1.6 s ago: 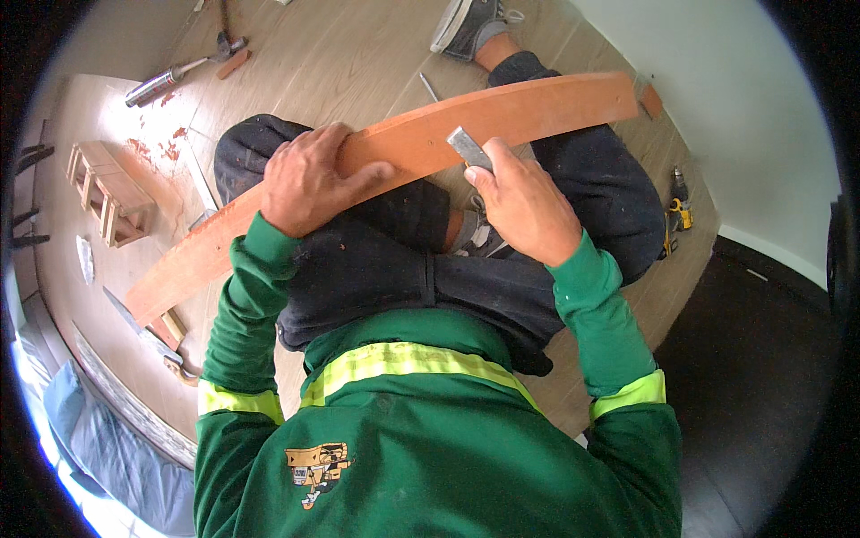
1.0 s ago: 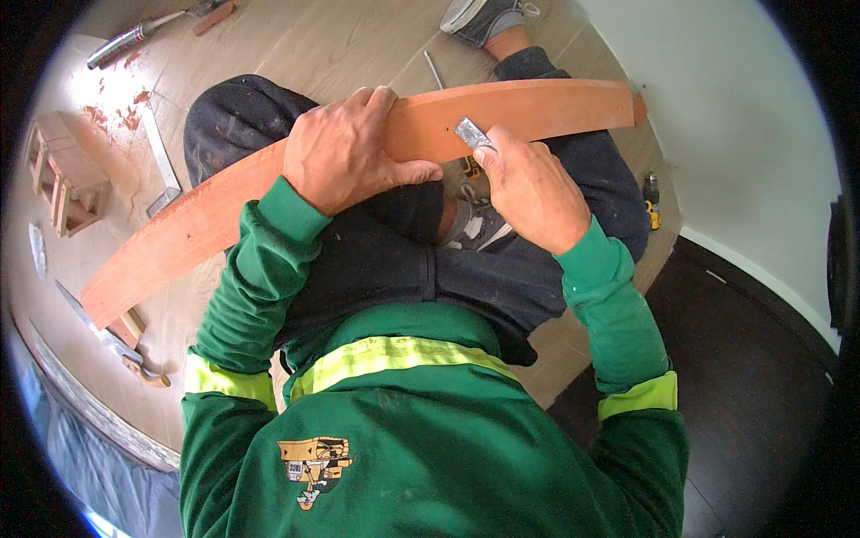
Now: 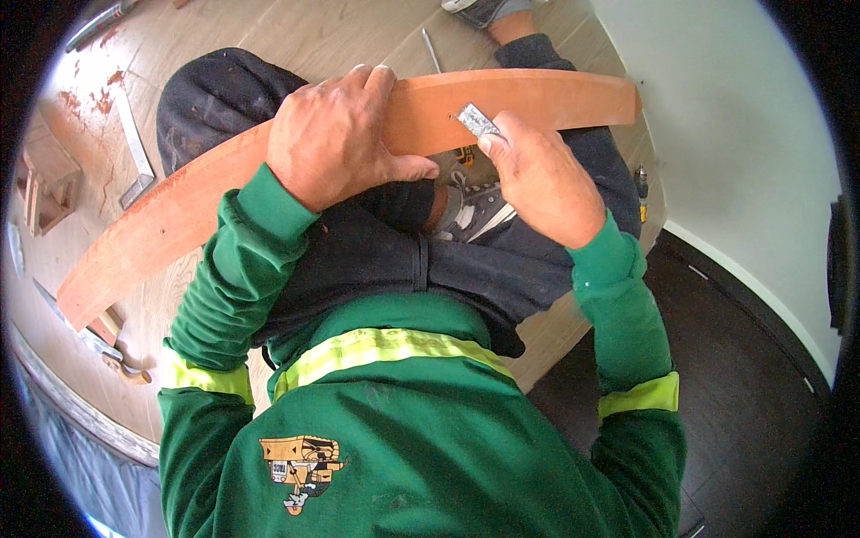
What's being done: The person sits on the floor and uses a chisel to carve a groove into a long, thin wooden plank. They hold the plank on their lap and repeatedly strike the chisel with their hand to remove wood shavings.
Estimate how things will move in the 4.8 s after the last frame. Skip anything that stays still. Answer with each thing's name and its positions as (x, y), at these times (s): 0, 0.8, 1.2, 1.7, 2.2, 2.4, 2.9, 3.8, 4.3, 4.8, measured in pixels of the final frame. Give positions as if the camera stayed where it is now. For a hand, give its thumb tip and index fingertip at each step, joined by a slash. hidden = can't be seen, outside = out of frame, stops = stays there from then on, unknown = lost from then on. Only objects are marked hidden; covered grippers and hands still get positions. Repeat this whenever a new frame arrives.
wooden-handled chisel: (482, 128) (480, 112) (474, 106) (495, 101) (483, 116) (487, 116) (485, 116) (487, 125) (486, 136) (479, 136)
left hand: (425, 166)/(383, 91) (413, 148)/(393, 83) (413, 151)/(393, 86) (416, 155)/(393, 84) (414, 152)/(392, 83) (412, 151)/(389, 86) (399, 152)/(386, 86) (396, 147)/(395, 83) (402, 145)/(397, 81) (407, 147)/(391, 79)
right hand: (487, 141)/(500, 144) (492, 128)/(500, 110) (493, 110)/(491, 89) (508, 111)/(508, 86) (508, 123)/(508, 102) (508, 122)/(505, 99) (510, 118)/(510, 100) (493, 136)/(497, 116) (471, 143)/(486, 139) (481, 148)/(478, 158)

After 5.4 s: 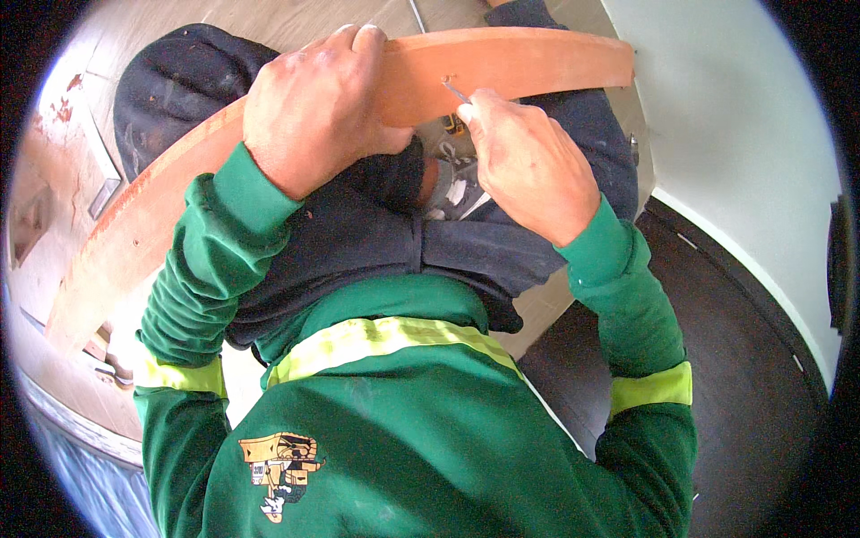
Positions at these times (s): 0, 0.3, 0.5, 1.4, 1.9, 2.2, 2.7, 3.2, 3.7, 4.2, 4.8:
long wooden plank: (396, 83) (405, 74) (397, 63) (358, 45) (371, 42) (369, 42) (371, 36) stops
wooden-handled chisel: (461, 97) (460, 82) (453, 59) (460, 135) (437, 93) (439, 92) (425, 77) (410, 138) (432, 84) (434, 81) (423, 74)
left hand: (392, 119)/(378, 47) (392, 107)/(374, 42) (390, 92)/(364, 31) (385, 80)/(336, 23) (383, 83)/(356, 56) (385, 85)/(358, 57) (384, 82)/(373, 52) (388, 75)/(374, 35) (389, 78)/(368, 44) (389, 77)/(365, 46) (386, 74)/(377, 41)
right hand: (469, 119)/(487, 122) (461, 105)/(475, 109) (450, 82)/(464, 94) (465, 64)/(433, 62) (436, 106)/(432, 82) (444, 112)/(439, 82) (440, 99)/(432, 75) (419, 81)/(403, 66) (436, 100)/(428, 81) (439, 99)/(432, 76) (428, 90)/(421, 76)

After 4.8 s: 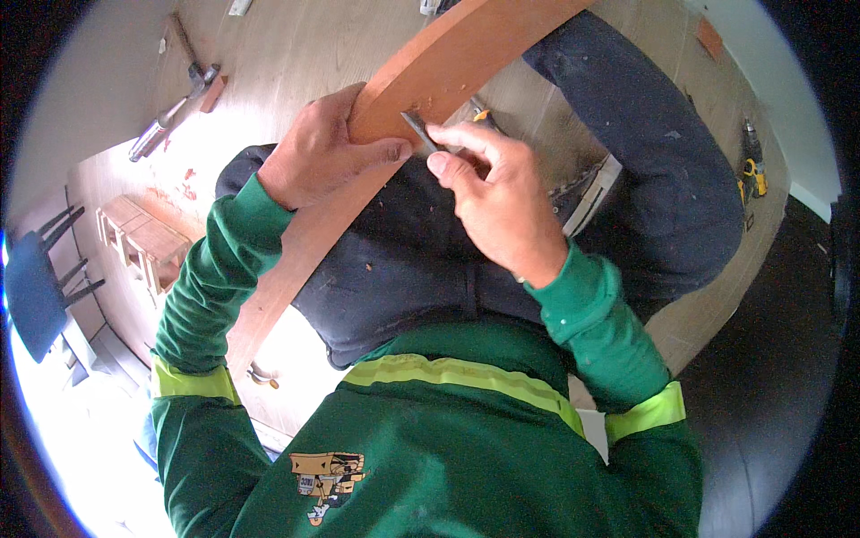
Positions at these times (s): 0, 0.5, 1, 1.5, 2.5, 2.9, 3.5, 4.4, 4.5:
long wooden plank: (380, 113) (384, 110) (376, 112) (384, 130) stops
wooden-handled chisel: (429, 140) (425, 212) (475, 100) (448, 101) (431, 85) (419, 77) (482, 195) (433, 118) (433, 116)
left hand: (401, 149)/(395, 113) (400, 141)/(386, 102) (406, 152)/(364, 99) (409, 167)/(355, 119) (404, 162)/(360, 113) (405, 167)/(359, 113) (408, 168)/(352, 106) (402, 162)/(353, 107) (402, 161)/(353, 106)
right hand: (434, 156)/(432, 140) (436, 133)/(423, 130) (488, 115)/(494, 90) (463, 108)/(468, 95) (453, 75)/(425, 67) (445, 70)/(424, 52) (436, 145)/(446, 137) (442, 127)/(436, 118) (441, 129)/(437, 121)

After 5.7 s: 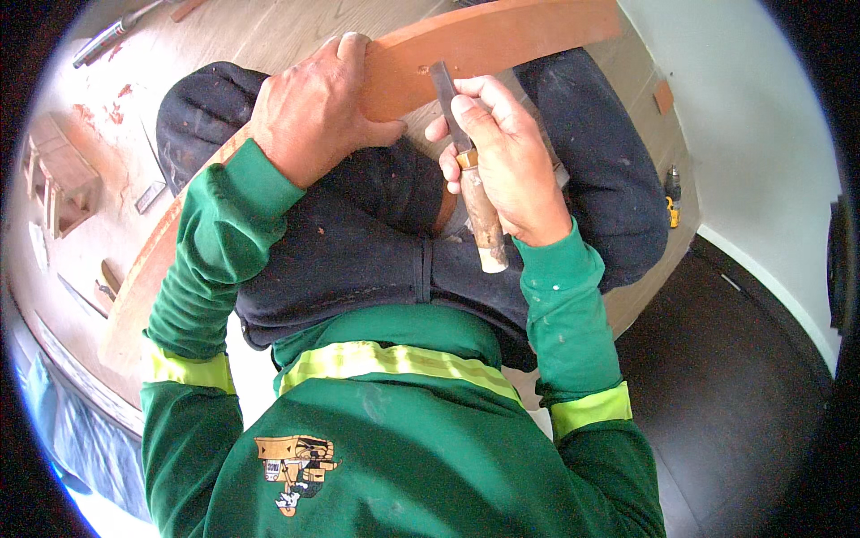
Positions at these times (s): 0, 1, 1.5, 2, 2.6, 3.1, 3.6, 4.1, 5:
long wooden plank: (380, 81) (393, 83) (382, 81) (389, 83) (391, 84) (391, 93) (370, 107) (348, 116) (328, 126)
wooden-handled chisel: (469, 164) (450, 65) (481, 68) (470, 78) (446, 83) (565, 187) (542, 213) (413, 173) (375, 152)
left hand: (390, 121)/(360, 49) (388, 121)/(359, 58) (389, 120)/(364, 48) (388, 120)/(366, 47) (387, 122)/(368, 49) (510, 122)/(508, 47) (483, 48)/(468, 16) (303, 190)/(294, 96) (312, 186)/(291, 98)
right hand: (460, 96)/(444, 94) (458, 62)/(455, 71) (482, 80)/(471, 62) (479, 81)/(469, 66) (461, 88)/(449, 82) (612, 135)/(566, 105) (589, 166)/(533, 130) (426, 188)/(422, 152) (394, 170)/(388, 133)

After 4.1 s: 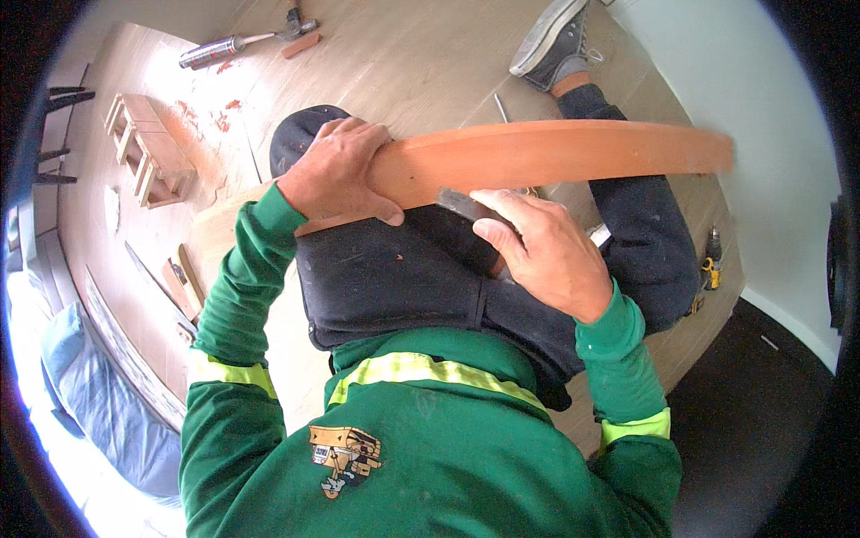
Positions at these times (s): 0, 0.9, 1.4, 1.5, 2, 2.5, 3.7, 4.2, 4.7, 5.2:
wooden-handled chisel: (477, 211) (449, 193) (453, 189) (451, 186) (448, 180) (442, 186) (454, 180) (448, 176) (448, 185) (450, 190)
left hand: (388, 218)/(389, 142) (395, 216)/(388, 143) (390, 211)/(389, 139) (390, 211)/(390, 140) (391, 205)/(391, 142) stops
right hand: (486, 222)/(485, 196) (463, 208)/(461, 180) (473, 202)/(466, 174) (474, 200)/(466, 174) (476, 193)/(461, 166) (460, 197)/(460, 176) (466, 186)/(462, 169) (468, 173)/(460, 161) (459, 196)/(458, 178) (456, 198)/(461, 185)

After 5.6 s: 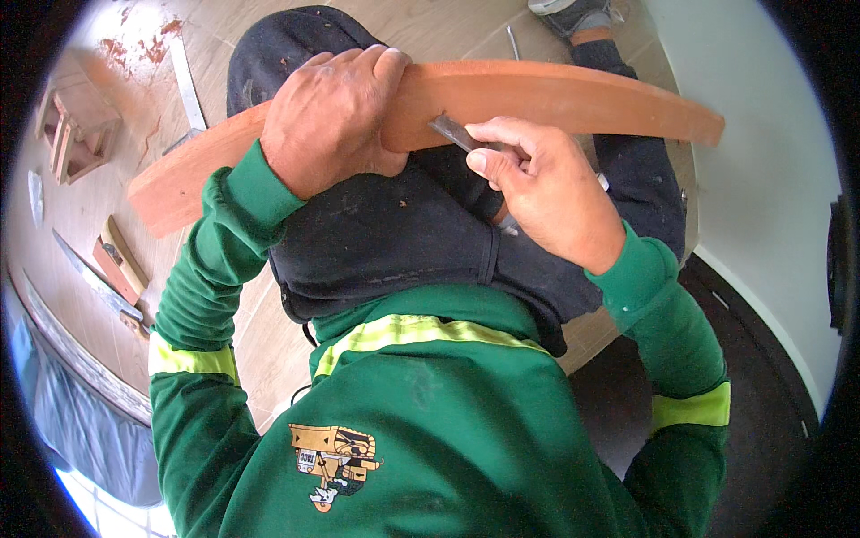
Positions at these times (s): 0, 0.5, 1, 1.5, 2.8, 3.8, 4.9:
long wooden plank: (423, 102) (427, 101) (424, 103) hidden (422, 102) (401, 100) (411, 109)
wooden-handled chisel: (466, 140) (466, 154) (505, 137) (490, 137) (459, 100) (466, 90) (464, 75)
right hand: (476, 159)/(473, 138) (465, 170)/(460, 157) (498, 152)/(510, 141) (486, 150)/(492, 140) (495, 110)/(492, 91) (492, 100)/(491, 84) (495, 83)/(485, 65)

